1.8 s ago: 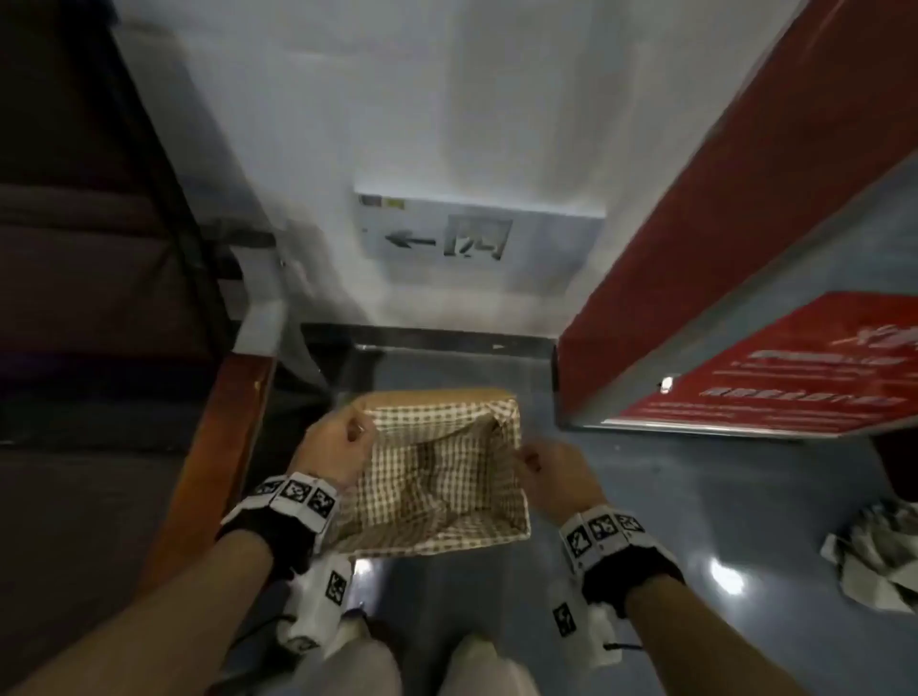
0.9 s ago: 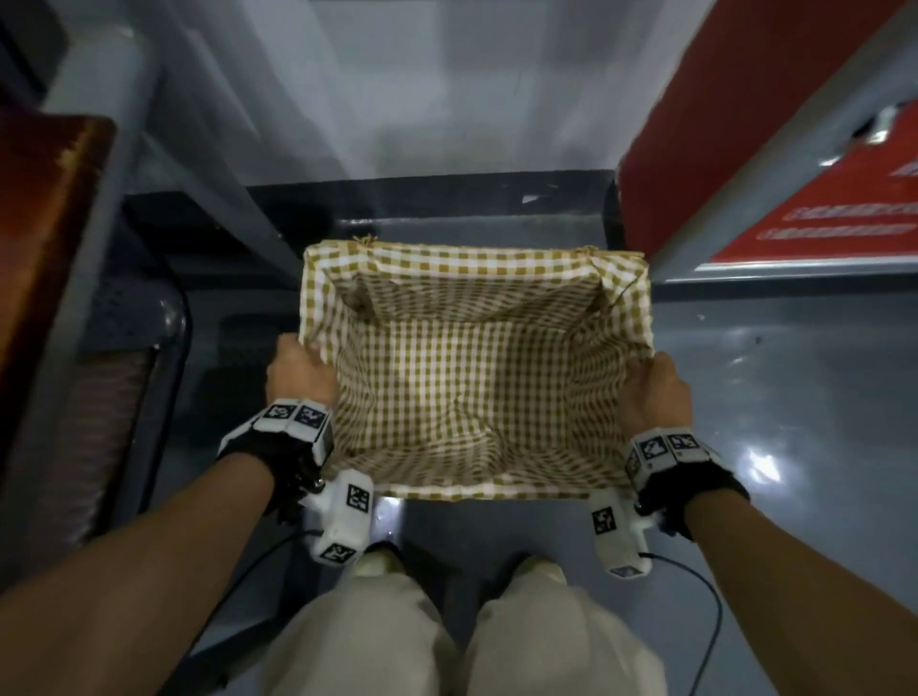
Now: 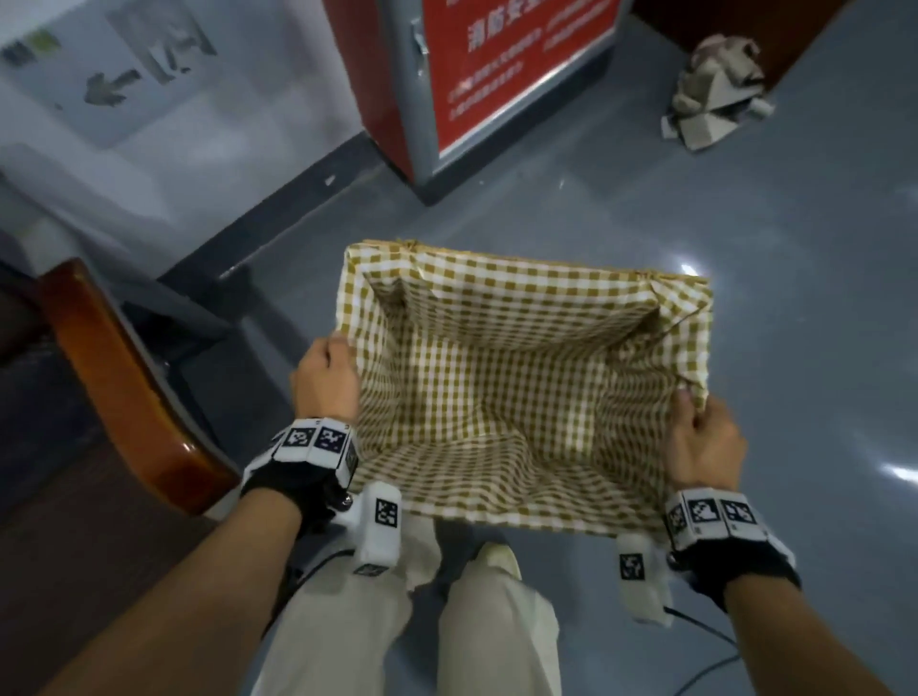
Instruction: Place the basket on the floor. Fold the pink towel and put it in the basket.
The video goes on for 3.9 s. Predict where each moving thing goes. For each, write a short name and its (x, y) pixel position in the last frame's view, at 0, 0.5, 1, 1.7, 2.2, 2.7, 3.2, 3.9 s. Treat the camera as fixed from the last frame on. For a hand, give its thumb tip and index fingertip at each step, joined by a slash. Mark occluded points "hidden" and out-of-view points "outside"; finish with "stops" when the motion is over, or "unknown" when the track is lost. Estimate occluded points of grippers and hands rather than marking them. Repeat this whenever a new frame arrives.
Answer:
wicker basket with checkered lining: (519, 387) (538, 583) outside (449, 695) outside outside hidden hidden
left hand: (331, 331)/(344, 332) (355, 440)/(357, 464) (316, 541)/(318, 553) (395, 564)/(392, 570) (381, 575)/(382, 554) (14, 666)/(32, 665) outside outside
right hand: (687, 389)/(685, 415) (760, 661)/(747, 679) outside outside outside outside outside outside

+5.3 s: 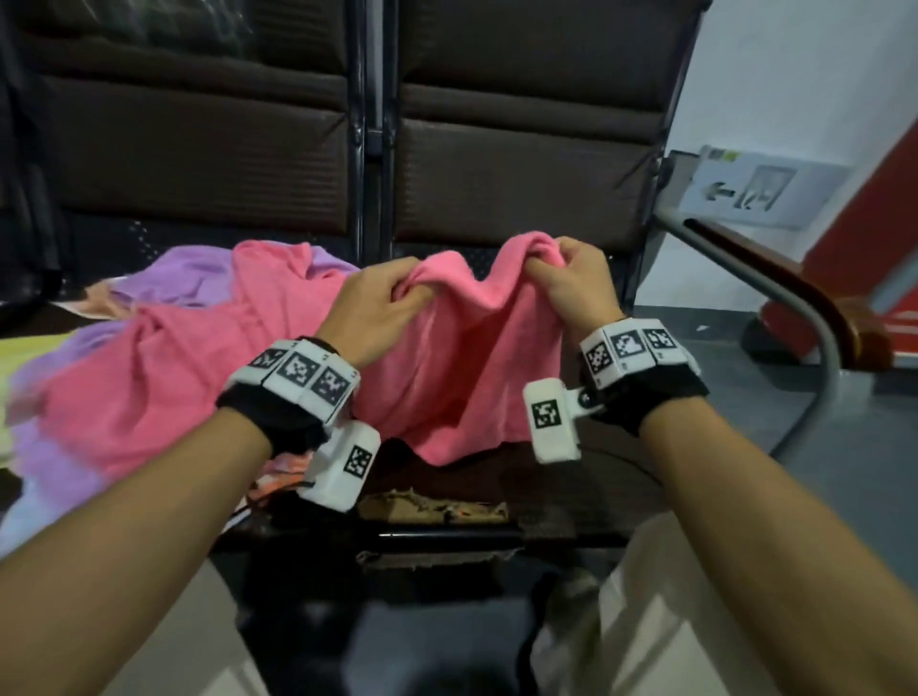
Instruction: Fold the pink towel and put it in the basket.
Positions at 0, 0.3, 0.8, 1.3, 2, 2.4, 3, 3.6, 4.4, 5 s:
pink towel: (466, 352) (448, 400) (451, 408) (436, 371) (458, 367) (455, 381) (454, 384) (448, 386) (423, 361) (438, 368)
left hand: (426, 287)/(413, 302) (423, 341)/(420, 319) (417, 346)/(426, 350) (420, 308)/(438, 299) (410, 336)/(385, 345) (420, 299)/(428, 296) (417, 299)/(421, 282) (437, 308)/(443, 308) (362, 272)/(371, 240) (347, 268)/(372, 271)
right hand: (521, 268)/(526, 273) (486, 350)/(481, 312) (517, 402)/(509, 380) (474, 298)/(474, 297) (526, 295)/(524, 297) (489, 340)/(496, 337) (491, 338)/(475, 323) (445, 317)/(446, 323) (465, 340)/(502, 360) (550, 338)/(544, 335)

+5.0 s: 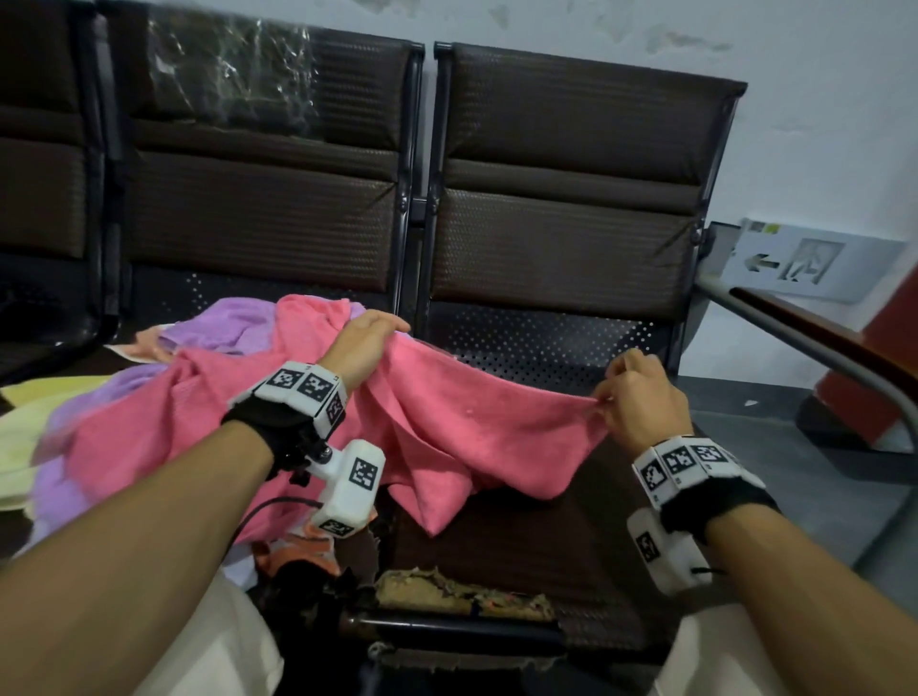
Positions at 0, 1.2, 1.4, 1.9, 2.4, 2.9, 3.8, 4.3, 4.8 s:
pink towel: (473, 431) (568, 413) (547, 449) (504, 489) (490, 503) (489, 477) (491, 513) (490, 506) (477, 491)
left hand: (386, 322)/(410, 327) (395, 211)/(406, 198) (397, 265)/(399, 247) (428, 337)/(429, 357) (421, 347)/(445, 356) (365, 346)/(363, 350) (469, 378)/(475, 383) (438, 375)/(461, 359) (424, 358)/(438, 349)
right hand: (594, 405)/(587, 401) (770, 216)/(773, 216) (732, 277)/(731, 274) (613, 375)/(605, 367) (530, 395)/(520, 389) (609, 334)/(596, 337) (465, 395)/(478, 400) (514, 413)/(529, 408) (517, 399)/(526, 389)

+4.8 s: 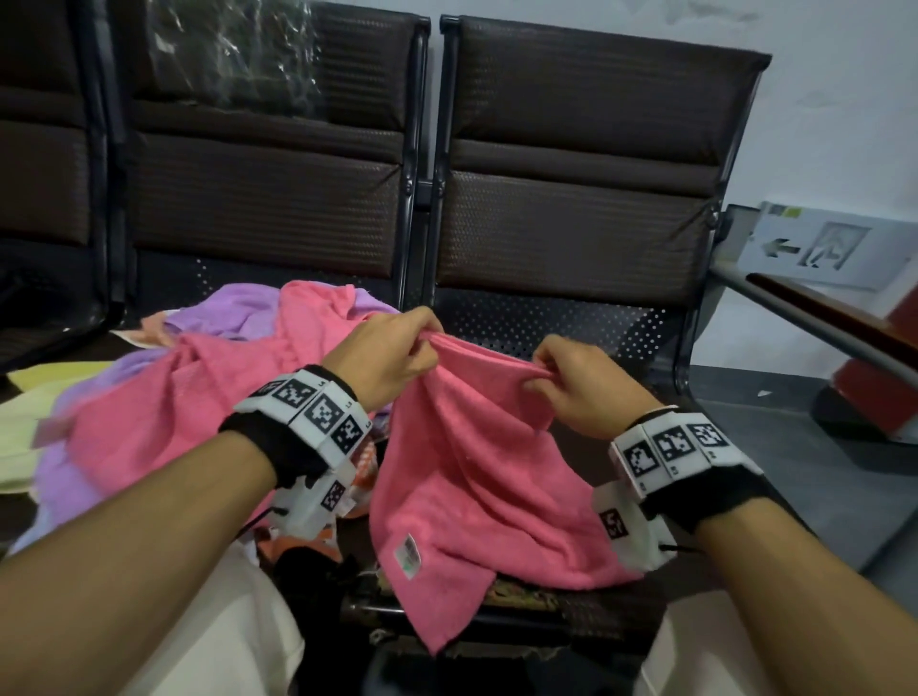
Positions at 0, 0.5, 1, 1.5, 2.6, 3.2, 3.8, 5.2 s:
pink towel: (480, 481) (504, 391) (575, 222) (568, 557) (550, 486) (570, 529) (547, 484) outside
left hand: (427, 344)/(441, 335) (421, 215)/(440, 212) (477, 94)/(498, 99) (484, 455)/(506, 455) (524, 496)/(525, 483) (497, 508)/(503, 505) (496, 463)/(496, 442) outside
right hand: (523, 387)/(532, 376) (578, 236)/(580, 232) (649, 113)/(671, 132) (590, 506)/(604, 507) (600, 584)/(570, 519) (611, 600)/(595, 531) (583, 486)/(625, 506) outside

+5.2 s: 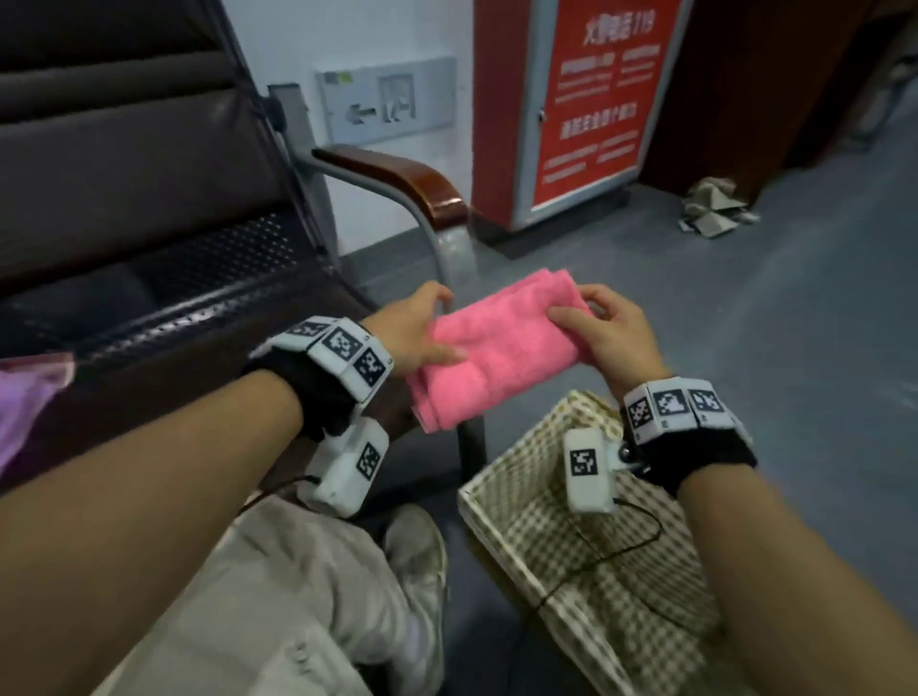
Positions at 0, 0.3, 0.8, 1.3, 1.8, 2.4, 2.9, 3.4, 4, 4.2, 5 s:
pink towel: (499, 349) (563, 470) (544, 509) (519, 523) hidden hidden hidden hidden hidden hidden hidden
pink towel: outside outside outside outside outside outside outside (84, 451) (102, 476) (112, 461) (123, 446)
left hand: (468, 357)/(454, 306) (533, 484)/(531, 464) (518, 499)/(521, 498) (365, 347)/(377, 349) outside outside outside outside (70, 482)/(27, 503) (78, 501)/(36, 502) outside
right hand: (545, 316)/(552, 300) (589, 432)/(590, 422) (574, 483)/(573, 482) (449, 351)/(437, 354) outside outside outside outside/(4, 301) (153, 445)/(156, 422) (127, 413)/(135, 414) (101, 373)/(113, 368)

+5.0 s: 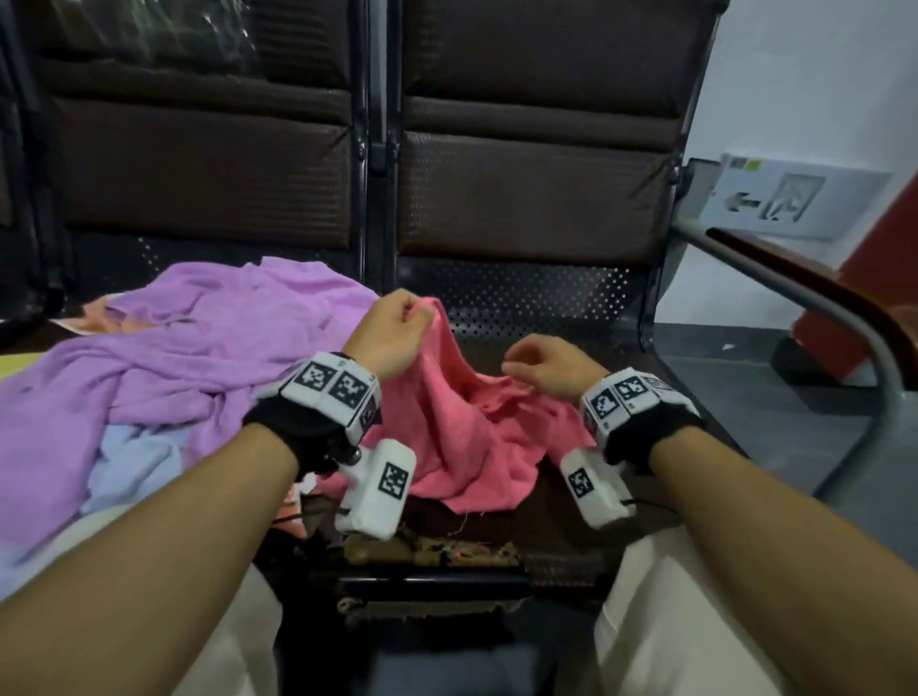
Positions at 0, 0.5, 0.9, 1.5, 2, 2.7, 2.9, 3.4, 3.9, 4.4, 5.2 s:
pink towel: (459, 423) (472, 427) (456, 408) (471, 383) (450, 414) (429, 411) (436, 416) (446, 411) (442, 421) (427, 407) (431, 431)
left hand: (434, 301)/(435, 312) (437, 325)/(438, 334) (460, 304)/(468, 309) (399, 323)/(402, 316) (399, 309)/(407, 333) (398, 310)/(405, 325) (403, 313)/(403, 310) (452, 311)/(466, 314) (414, 316)/(423, 315) (339, 288)/(366, 268) (402, 315)/(423, 309)
right hand: (501, 367)/(504, 364) (533, 394)/(547, 400) (474, 324)/(469, 298) (557, 258)/(551, 281) (494, 370)/(470, 346) (444, 348)/(462, 352) (448, 353)/(444, 345) (437, 314)/(443, 317) (436, 350)/(465, 347) (488, 401)/(532, 397) (544, 384)/(536, 380)

